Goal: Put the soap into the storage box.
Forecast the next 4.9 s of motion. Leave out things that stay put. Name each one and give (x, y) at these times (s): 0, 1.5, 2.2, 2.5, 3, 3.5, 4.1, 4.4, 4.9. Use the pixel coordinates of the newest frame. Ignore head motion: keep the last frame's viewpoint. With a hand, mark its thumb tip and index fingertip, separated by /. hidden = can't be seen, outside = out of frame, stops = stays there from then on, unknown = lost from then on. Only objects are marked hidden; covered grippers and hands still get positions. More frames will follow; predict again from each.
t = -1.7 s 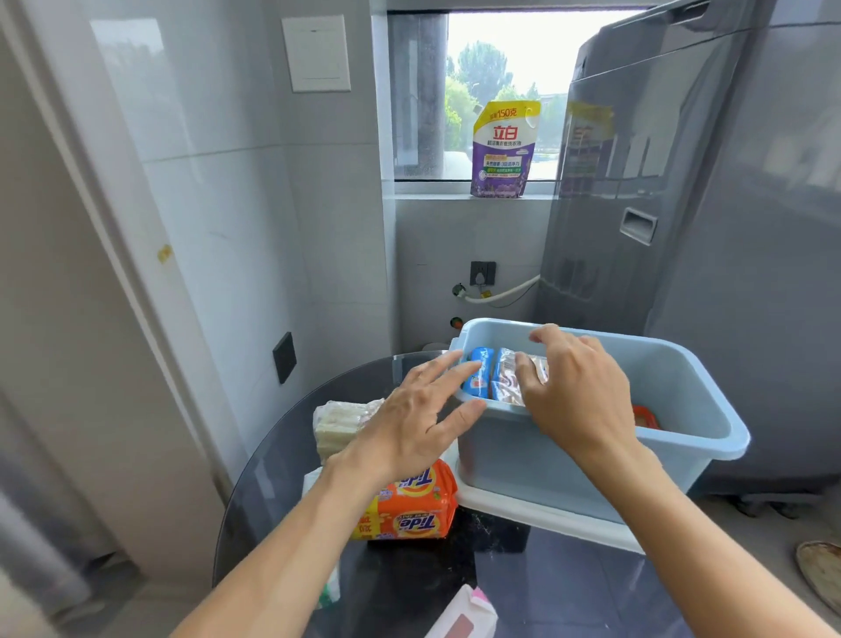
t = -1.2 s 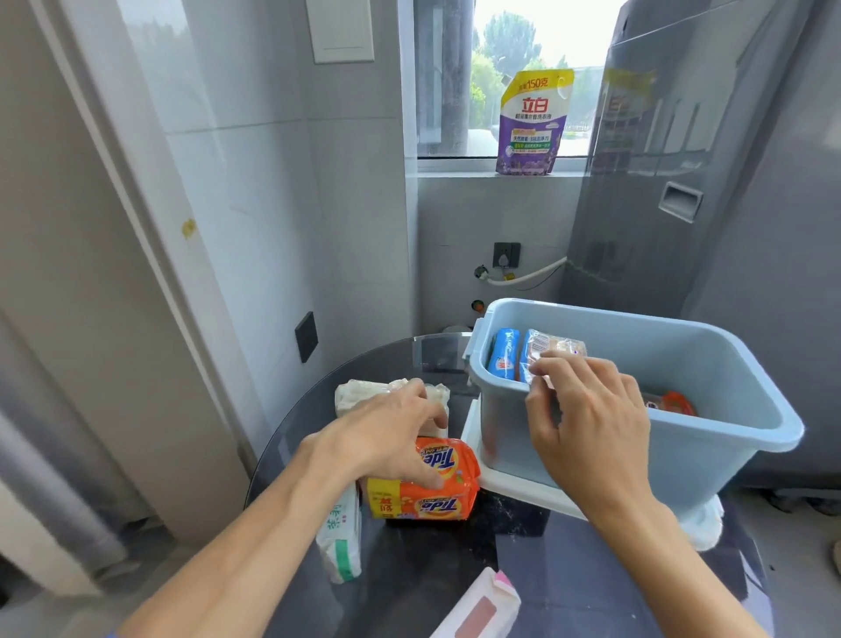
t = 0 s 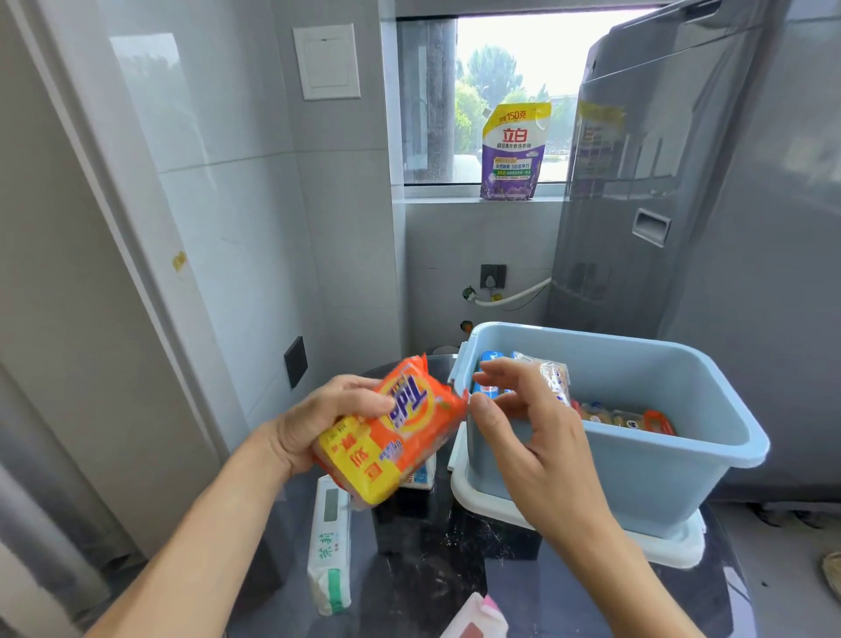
orange Tide soap pack: (390, 429) (590, 381) (590, 393) (621, 399) stops
tied bundle of cream soap bars: (418, 471) (418, 471) (418, 471) (394, 444) (389, 440) (460, 331) (740, 325) (720, 349) (676, 397)
left hand: (399, 404)/(421, 405) (551, 426)/(528, 416) (531, 423)/(522, 381) (393, 478)/(407, 399) (394, 469)/(381, 416) (467, 338)/(434, 306) (709, 291)/(708, 307) (683, 307)/(669, 315) (638, 348)/(628, 367)
right hand: (473, 399)/(474, 377) (558, 378)/(600, 362) (592, 382)/(607, 361) (517, 383)/(519, 381) (523, 379)/(526, 382) (522, 330)/(518, 308) (719, 275)/(704, 282) (698, 294)/(713, 280) (676, 329)/(686, 353)

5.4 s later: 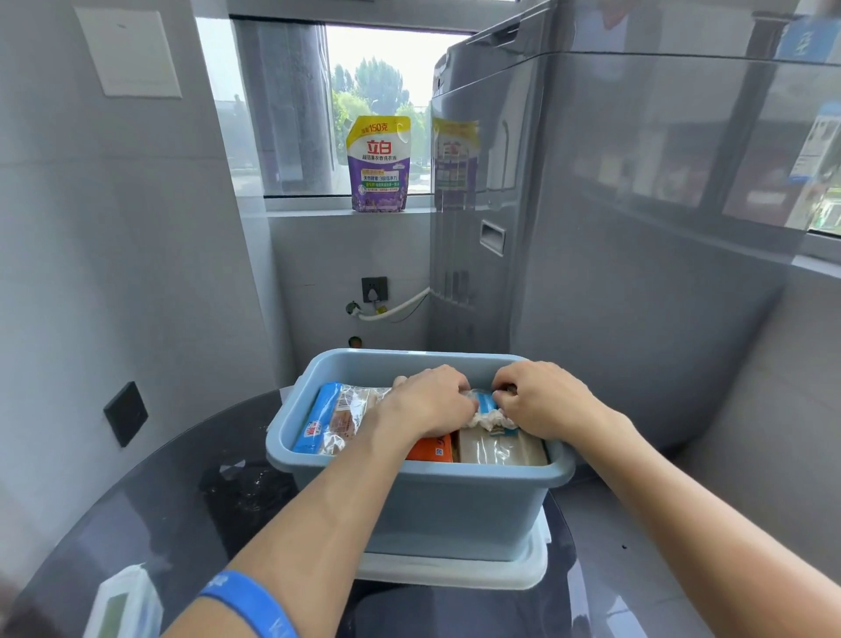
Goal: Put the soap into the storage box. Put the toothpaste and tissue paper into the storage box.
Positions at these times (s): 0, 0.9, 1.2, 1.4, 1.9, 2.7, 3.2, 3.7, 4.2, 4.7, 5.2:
tied bundle of cream soap bars: (497, 429) (311, 469) stops
white and green packet: (125, 608) (125, 608) (125, 608) (125, 608) (125, 608) outside (157, 405) (341, 319) (353, 331) (364, 356) (368, 368)
light blue storage box: (420, 454) (395, 466) (368, 456) (338, 442) (337, 441) (329, 455) (336, 451) stops
left hand: (468, 395)/(468, 401) (377, 452)/(311, 400) (291, 425)/(282, 364) (267, 398)/(270, 348) (302, 442)/(278, 370) (122, 609)/(138, 559) (200, 388)/(181, 326) (326, 348)/(314, 310) (344, 453)/(336, 390) (346, 453)/(337, 385) (340, 458)/(337, 386)
right hand: (501, 391)/(495, 400) (498, 429)/(504, 359) (456, 446)/(466, 406) (394, 460)/(410, 461) (429, 463)/(411, 493) (415, 463)/(390, 449) (293, 393)/(313, 332) (350, 341)/(360, 333) (364, 347)/(372, 323) (356, 377)/(367, 361) (381, 394)/(377, 398)

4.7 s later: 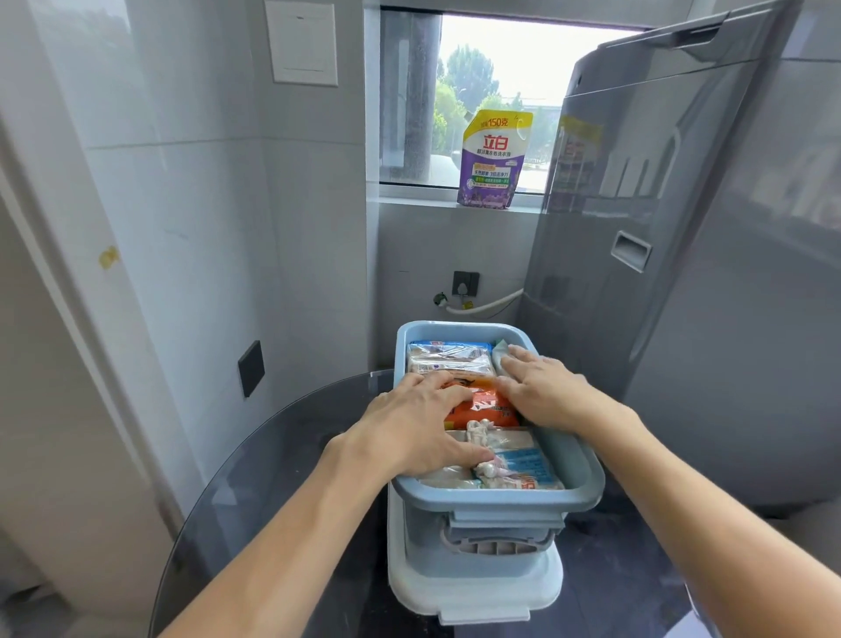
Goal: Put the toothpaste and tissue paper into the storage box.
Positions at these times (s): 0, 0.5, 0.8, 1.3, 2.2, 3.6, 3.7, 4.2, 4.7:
white and green packet: (503, 358) (511, 371) (514, 380) stops
white and pink packet: outside outside outside outside (556, 427) (562, 400) (571, 410) (555, 438) (616, 464)
left hand: (492, 451)/(476, 382) (483, 454)/(475, 382) (491, 451)/(475, 387) (482, 449)/(469, 410) (520, 455)/(538, 446) (506, 451)/(519, 434) (505, 451)/(517, 439) (497, 450)/(504, 449) (486, 443)/(488, 443)
right hand: (492, 376)/(495, 361) (519, 398)/(511, 401) (499, 530)/(484, 519) outside (522, 421)/(543, 386) (562, 377)/(576, 355) (565, 372)/(565, 365) (532, 394)/(544, 409) (626, 427)/(611, 431)

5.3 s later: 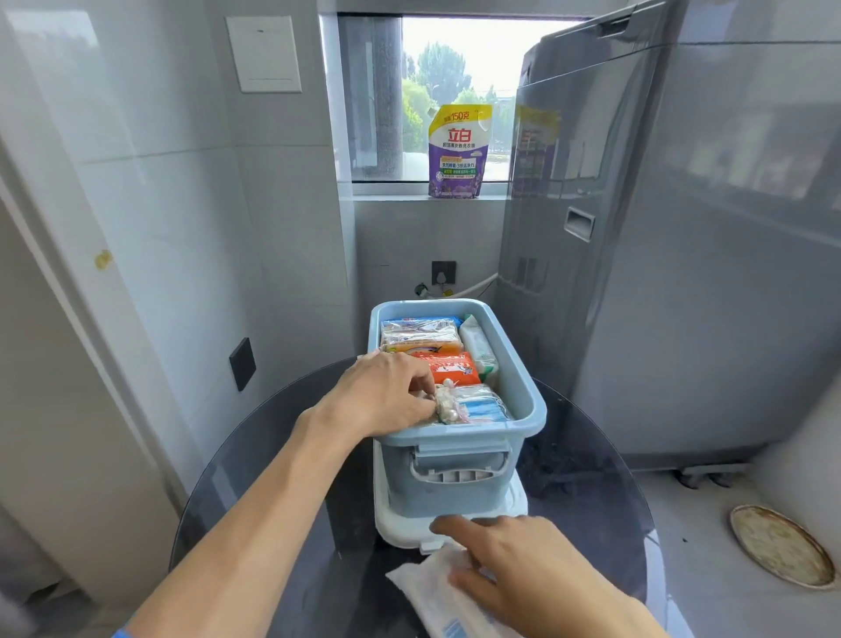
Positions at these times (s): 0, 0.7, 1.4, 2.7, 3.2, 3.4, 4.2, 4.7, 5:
white and pink packet: (451, 601) (440, 573) stops
left hand: (441, 404)/(434, 390) (460, 418)/(443, 386) (448, 357)/(426, 394) (434, 369)/(436, 383) (444, 390)/(441, 383) (441, 391)/(443, 380) (437, 360)/(450, 363) stops
right hand: (444, 558)/(428, 521) (472, 423)/(457, 388) (450, 394)/(461, 374) (499, 357)/(484, 296) (502, 358)/(465, 316) (511, 360)/(462, 325) (510, 365)/(461, 325) (495, 377)/(456, 376) (496, 373)/(467, 381)

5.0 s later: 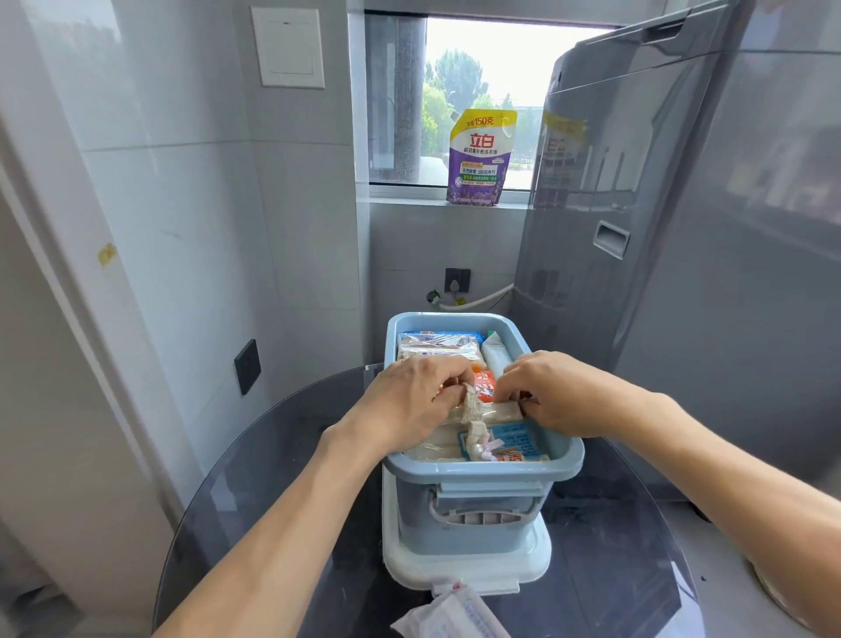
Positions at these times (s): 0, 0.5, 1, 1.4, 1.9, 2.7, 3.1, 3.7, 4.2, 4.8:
tied bundle of cream soap bars: (477, 431) (484, 414) (487, 416) (479, 412) (508, 388) (478, 425) (477, 416) (479, 421) (473, 425) (475, 428)
white and pink packet: (452, 618) (452, 618) (452, 618) (452, 618) (452, 618) (452, 618) (452, 618) (452, 618) (452, 618) outside
left hand: (466, 385)/(473, 391) (499, 394)/(483, 395) (498, 425)/(480, 392) (496, 433)/(475, 382) (491, 425)/(481, 356) (450, 453)/(457, 390) (452, 443)/(452, 382) (446, 443)/(455, 387) (438, 435)/(452, 385) (431, 428)/(449, 385)
right hand: (523, 399)/(490, 407) (518, 367)/(496, 370) (493, 356)/(511, 372) (468, 410)/(490, 390) (532, 369)/(526, 344) (503, 449)/(492, 406) (492, 434)/(482, 380) (531, 434)/(508, 341) (552, 530)/(511, 416) outside

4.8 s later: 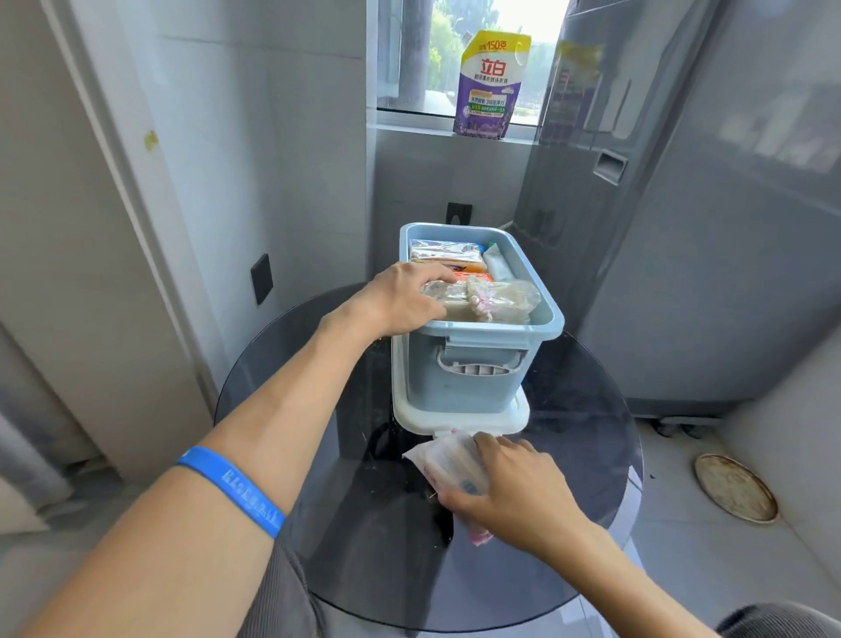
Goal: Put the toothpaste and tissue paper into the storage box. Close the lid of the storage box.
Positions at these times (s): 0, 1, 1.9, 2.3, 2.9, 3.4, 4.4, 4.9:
tied bundle of cream soap bars: (480, 300) (446, 263) (382, 272) (382, 272) (382, 272) (382, 272) (382, 272) hidden
white and pink packet: (456, 480) (477, 282) (386, 268) (386, 268) (386, 268) (386, 268) (386, 268) hidden
light blue storage box: (473, 318) (473, 318) (473, 312) (470, 307) (375, 313) (371, 316) (433, 337) (397, 380)
white box lid with grey handle: (461, 417) (461, 417) (461, 417) (461, 417) (461, 417) (463, 364) (647, 210) (446, 287)
left hand: (441, 307)/(457, 277) (443, 305)/(458, 278) (428, 291)/(411, 266) (416, 289)/(424, 267) (322, 307)/(334, 298) (465, 299)/(437, 301) (393, 369)/(436, 342) (339, 234)/(332, 215)
right hand: (446, 490)/(477, 467) (487, 307)/(473, 265) (529, 314)/(534, 295) (529, 314)/(542, 310) (433, 317)/(431, 316) (492, 382)/(505, 376) (709, 242)/(704, 233) (491, 240)/(485, 219)

